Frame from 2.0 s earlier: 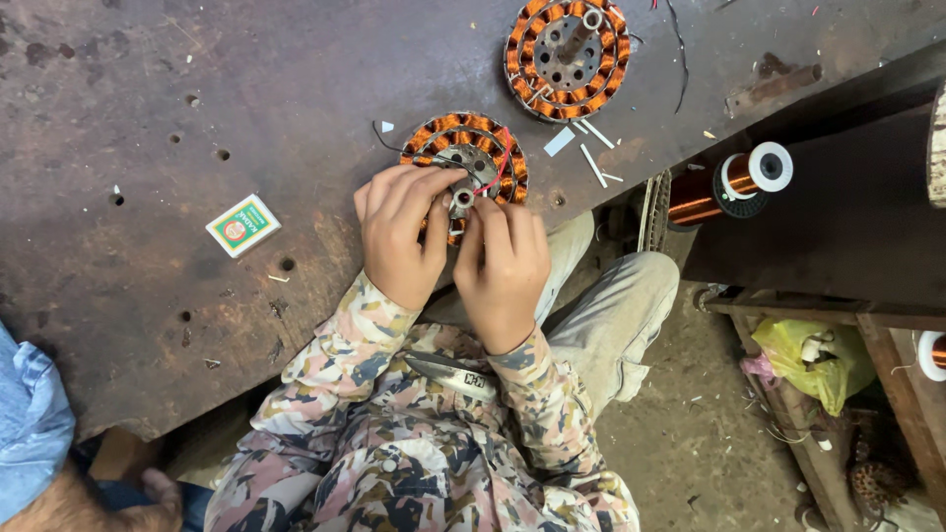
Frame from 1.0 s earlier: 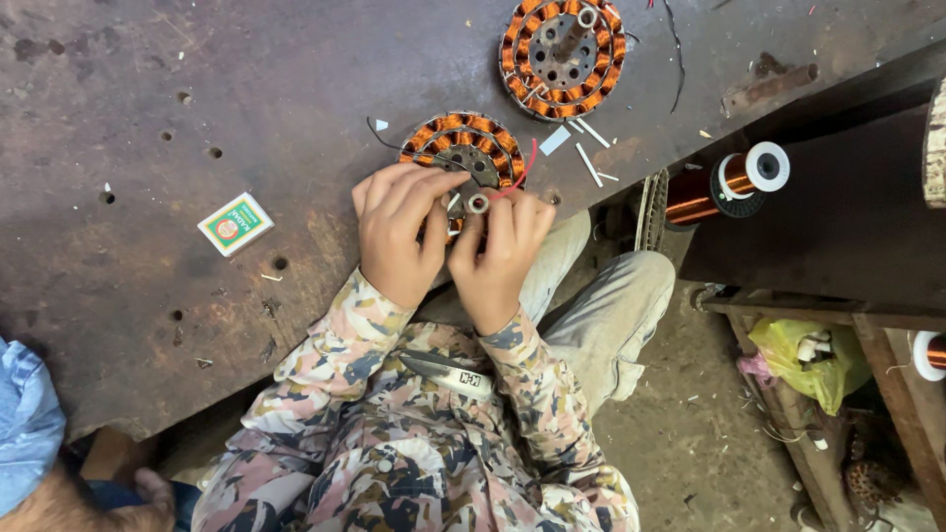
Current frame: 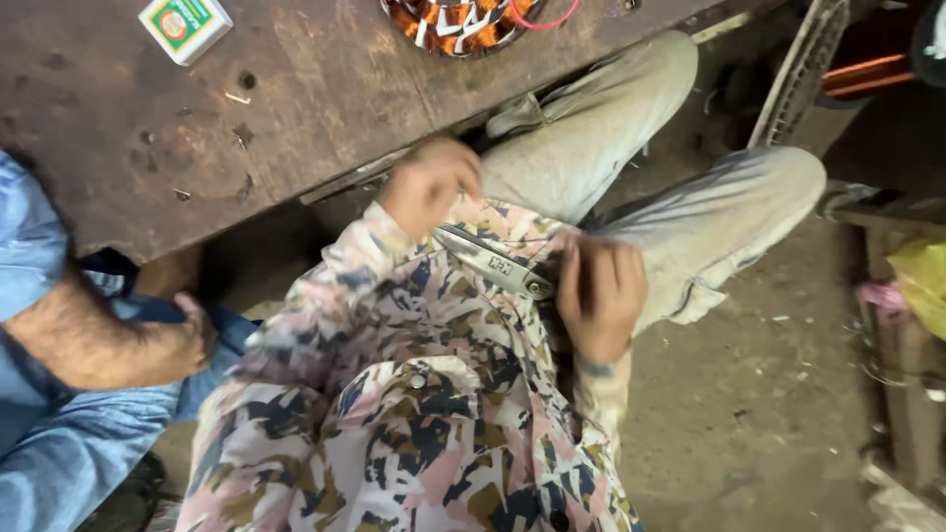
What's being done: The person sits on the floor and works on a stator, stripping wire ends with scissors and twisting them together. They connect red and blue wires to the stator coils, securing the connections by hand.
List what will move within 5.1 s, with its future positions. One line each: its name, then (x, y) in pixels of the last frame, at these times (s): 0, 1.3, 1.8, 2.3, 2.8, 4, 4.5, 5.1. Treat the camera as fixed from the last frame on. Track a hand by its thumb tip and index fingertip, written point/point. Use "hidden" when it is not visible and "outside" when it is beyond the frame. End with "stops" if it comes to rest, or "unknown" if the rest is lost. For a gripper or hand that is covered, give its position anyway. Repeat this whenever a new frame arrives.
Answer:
large steel scissors: (520, 276) (536, 306) (579, 322) (576, 303) (611, 301) (568, 205) (600, 224) (625, 215)
short blue wire: hidden hidden hidden hidden hidden (513, 214) (557, 232) (628, 176)
left hand: (457, 183)/(472, 186) (460, 110)/(451, 89) (493, 115)/(489, 96) (547, 89)/(550, 69) (543, 101)/(549, 89) (546, 165)/(557, 155) (594, 180)/(614, 178) (639, 161)/(637, 155)
right hand: (576, 247)/(581, 243) (558, 363)/(574, 338) (556, 348)/(568, 344) (547, 313)/(557, 329) (564, 322)/(569, 299) (530, 233)/(552, 235) (533, 249)/(571, 225) (564, 249)/(579, 253)

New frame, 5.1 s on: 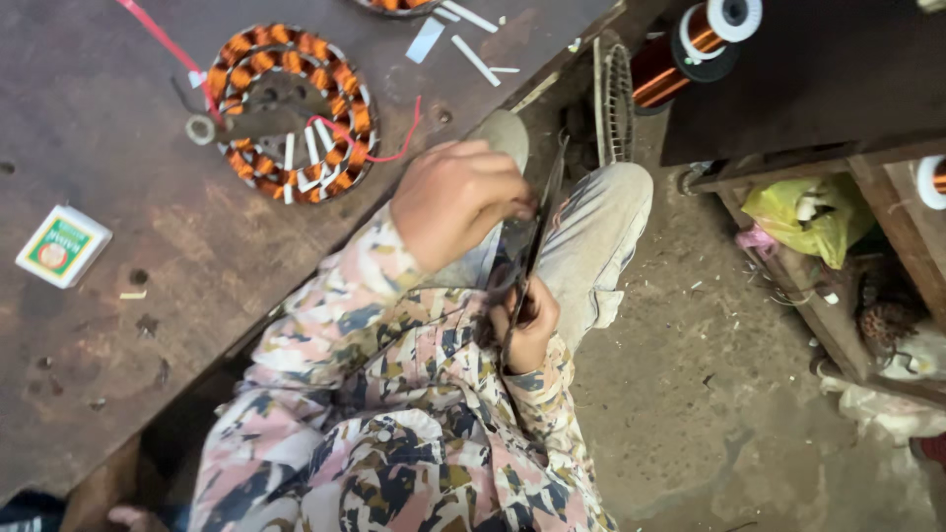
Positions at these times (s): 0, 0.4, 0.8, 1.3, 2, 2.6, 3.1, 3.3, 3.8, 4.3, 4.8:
large steel scissors: (532, 254) (577, 236) (536, 230) (513, 234) (516, 240) (514, 248) (515, 250) (529, 260) (596, 74) outside outside
short blue wire: (517, 226) (539, 188) (522, 171) (477, 235) (494, 206) (480, 296) (477, 326) (470, 326) (489, 262) (438, 247) (447, 271)
left hand: (519, 213)/(516, 208) (561, 159)/(559, 150) (534, 164)/(540, 150) (483, 202)/(485, 197) (481, 209)/(487, 190) (464, 219)/(492, 206) (478, 230)/(485, 225) (498, 236)/(502, 229) (487, 232)/(494, 220) (464, 252)/(472, 234) (485, 293)/(494, 276)
right hand: (497, 301)/(511, 299) (523, 266)/(529, 248) (500, 276)/(509, 249) (493, 277)/(512, 261) (509, 280)/(532, 282) (495, 283)/(517, 260) (504, 292)/(527, 293) (509, 275)/(526, 283) (567, 154)/(560, 148) (512, 142)/(508, 108) (480, 289)/(495, 285)

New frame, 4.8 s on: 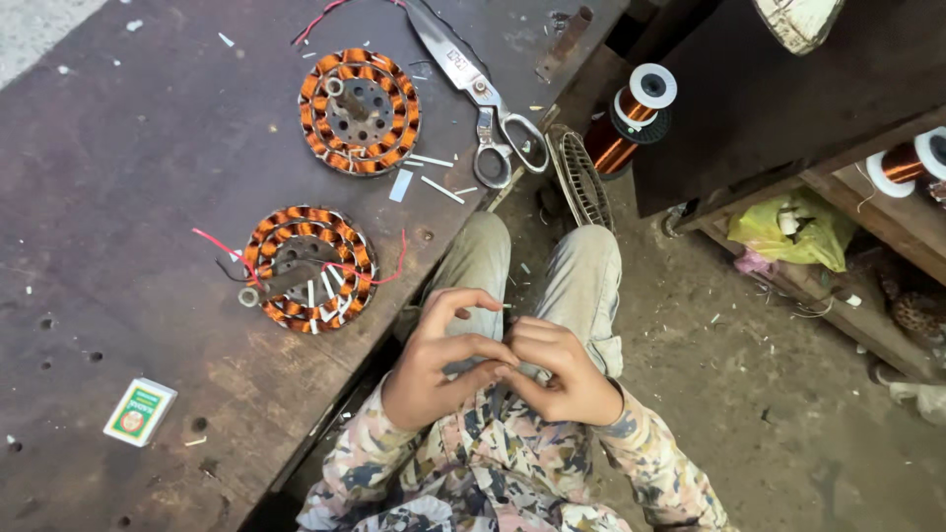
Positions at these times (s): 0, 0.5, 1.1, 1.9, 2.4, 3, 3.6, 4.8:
copper-wound stator with red and black leads: (309, 269) (309, 269) (309, 269) (309, 269) (309, 269) (314, 269) (344, 253) (348, 249)
short blue wire: (466, 362) (469, 361) (471, 355) (494, 336) (508, 354) (433, 245) (431, 245) (460, 236)
left hand: (504, 375)/(508, 356) (502, 373)/(502, 353) (498, 364)/(497, 350) (474, 322)/(463, 320) (503, 346)/(495, 329) (357, 319)/(257, 284) (388, 258)/(379, 230) (364, 268)/(372, 225)
right hand: (500, 372)/(513, 365) (504, 376)/(517, 367) (497, 383)/(509, 369) (506, 351)/(516, 353) (522, 364)/(526, 358) (474, 260)/(469, 245) (470, 248)/(459, 245) (504, 247)/(507, 238)

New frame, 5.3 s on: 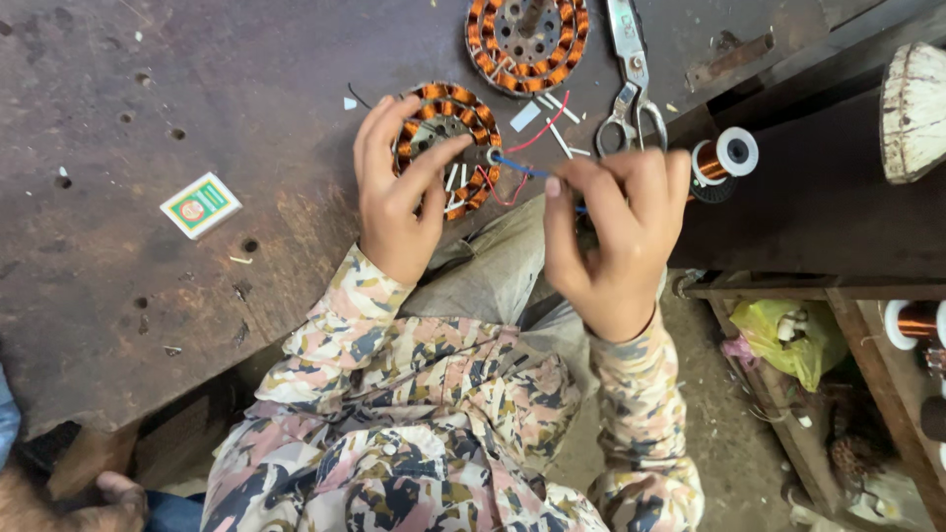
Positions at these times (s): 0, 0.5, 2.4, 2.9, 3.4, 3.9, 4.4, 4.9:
copper-wound stator with red and black leads: (440, 149) (444, 146) (448, 128) (450, 132) (451, 134) (446, 138) (438, 144) (432, 144)
short blue wire: (532, 171) (527, 142) hidden hidden (511, 136) (511, 149) hidden hidden
left hand: (426, 175)/(459, 138) (440, 177)/(453, 129) (441, 131)/(427, 120) (436, 130)/(427, 128) (441, 131)/(433, 126) (457, 166)/(444, 156) (423, 161)/(412, 160) (416, 161)/(413, 143)
right hand: (560, 183)/(565, 173) (554, 149)/(552, 134) unknown

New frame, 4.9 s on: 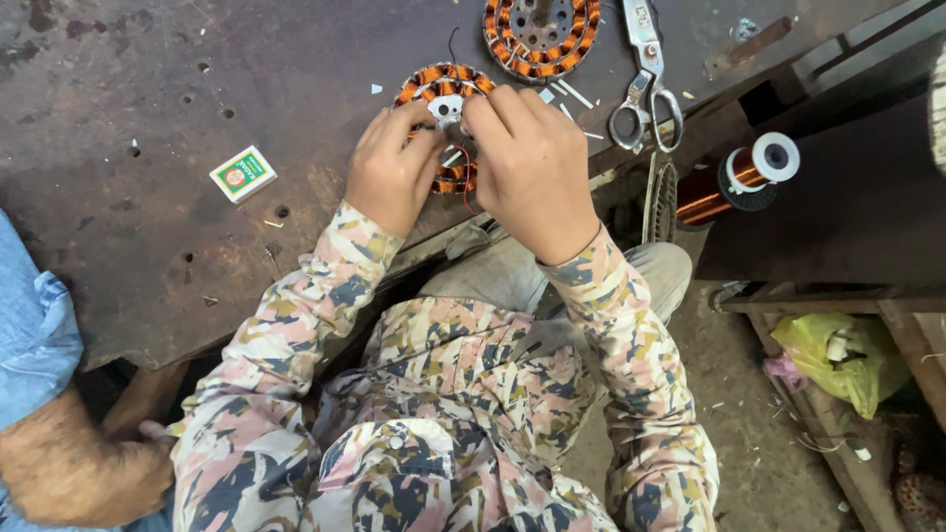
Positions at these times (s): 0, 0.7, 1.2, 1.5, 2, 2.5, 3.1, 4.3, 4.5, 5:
short blue wire: hidden hidden (512, 182) (503, 178) hidden hidden (500, 199) (553, 182) (569, 178) (566, 179)
left hand: (440, 151)/(437, 134) (457, 181)/(456, 170) (470, 190)/(454, 156) (454, 191)/(456, 180) (428, 203)/(426, 179) (411, 188)/(408, 167) (420, 216)/(432, 210) (463, 189)/(430, 116) (461, 189)/(428, 117) (449, 175)/(418, 112)
right hand: (489, 142)/(474, 114) (522, 125)/(511, 111) (524, 115)/(525, 112) (522, 120)/(522, 115) (514, 127)/(515, 118) (504, 129)/(511, 114) (528, 130)/(533, 122) (613, 122)/(589, 106) (627, 115)/(602, 100) (601, 111)/(571, 105)

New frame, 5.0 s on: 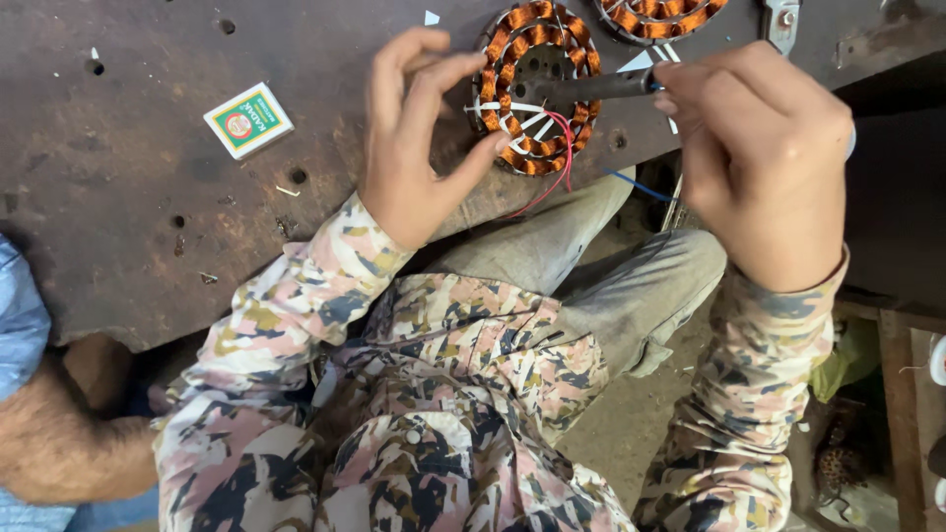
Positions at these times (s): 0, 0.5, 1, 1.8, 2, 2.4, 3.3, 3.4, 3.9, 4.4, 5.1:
copper-wound stator with red and black leads: (537, 89) (523, 94) (512, 86) (499, 88) (495, 91) (488, 98) (465, 103) (461, 96) (471, 92) (497, 101) (497, 101)
short blue wire: (645, 188) (636, 242) (652, 338) (522, 153) (495, 169) (476, 160) (527, 190) (523, 183) (531, 203) stops
left hand: (493, 137)/(472, 58) (510, 126)/(494, 117) (500, 113)/(495, 103) (461, 134)/(453, 118) (447, 140)/(438, 130) (439, 159)/(427, 148) (463, 158)/(487, 123) (460, 156)/(479, 127) (457, 151)/(468, 127) (455, 214)/(480, 188) (458, 248)/(475, 241)
right hand: (707, 107)/(674, 94) (618, 119)/(620, 113) (582, 124)/(595, 114) (576, 91)/(583, 59) (544, 25)/outside (462, 12)/outside (442, 35)/(443, 19) (476, 42)/(479, 33) (460, 217)/(451, 204) (532, 196)/(525, 154) (455, 212)/(475, 167)

